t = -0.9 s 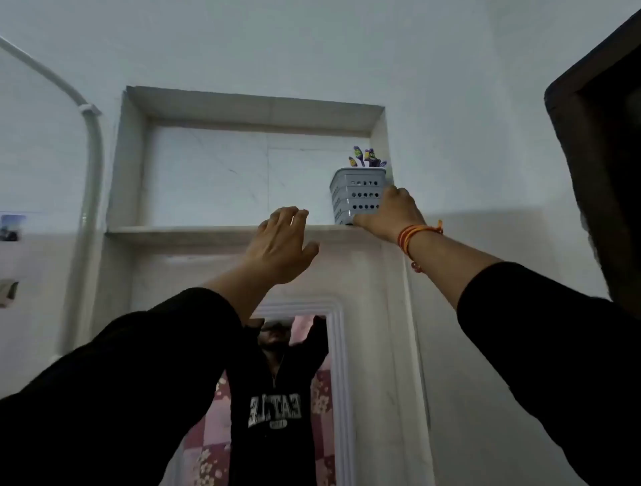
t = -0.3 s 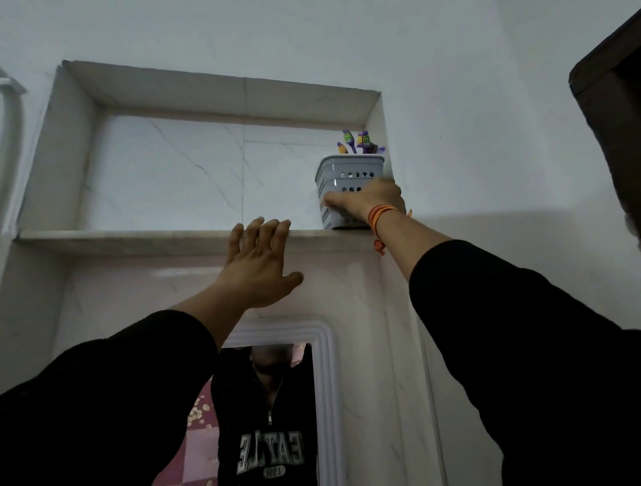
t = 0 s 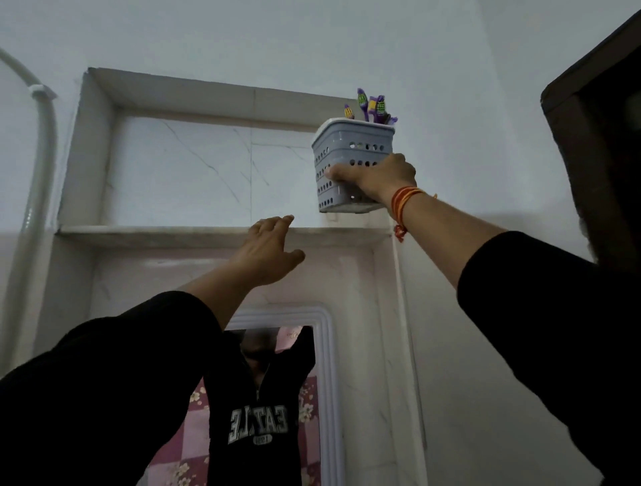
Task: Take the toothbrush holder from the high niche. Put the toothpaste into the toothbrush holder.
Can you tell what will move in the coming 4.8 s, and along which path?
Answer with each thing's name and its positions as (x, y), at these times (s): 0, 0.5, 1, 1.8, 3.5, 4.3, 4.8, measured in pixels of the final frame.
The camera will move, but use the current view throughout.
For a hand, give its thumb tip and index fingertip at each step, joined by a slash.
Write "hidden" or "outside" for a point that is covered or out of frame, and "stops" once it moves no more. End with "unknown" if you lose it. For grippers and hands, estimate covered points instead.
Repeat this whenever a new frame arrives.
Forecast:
grey toothbrush holder: (353, 166) (316, 390) outside outside outside outside outside
left hand: (303, 251)/(289, 213) (249, 412)/(253, 366) outside outside outside outside outside
right hand: (328, 169)/(367, 166) (276, 415)/(358, 362) outside outside outside outside outside

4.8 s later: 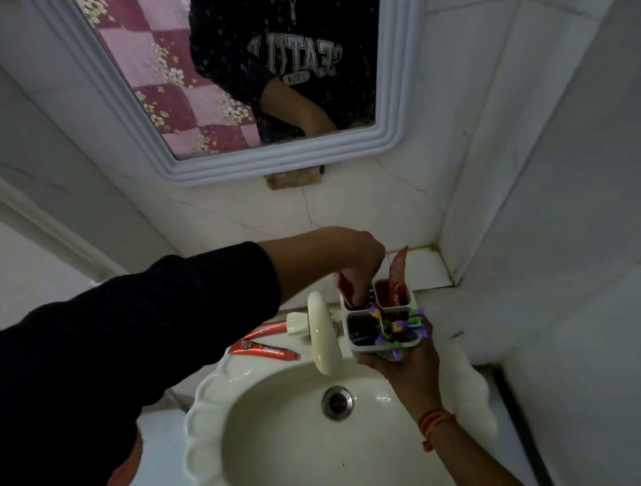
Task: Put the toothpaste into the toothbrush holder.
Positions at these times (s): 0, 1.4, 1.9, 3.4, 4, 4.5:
small red toothpaste tube: (265, 330) (265, 330) (266, 330) (361, 337) stops
small red toothpaste tube: (262, 351) (262, 351) (262, 351) (262, 351) (266, 346) (337, 274)
left hand: (366, 303)/(359, 283) (366, 284)/(364, 281) (277, 318)/(278, 310) (318, 278)/(324, 268) (246, 358)/(253, 341) (327, 260)/(334, 241)

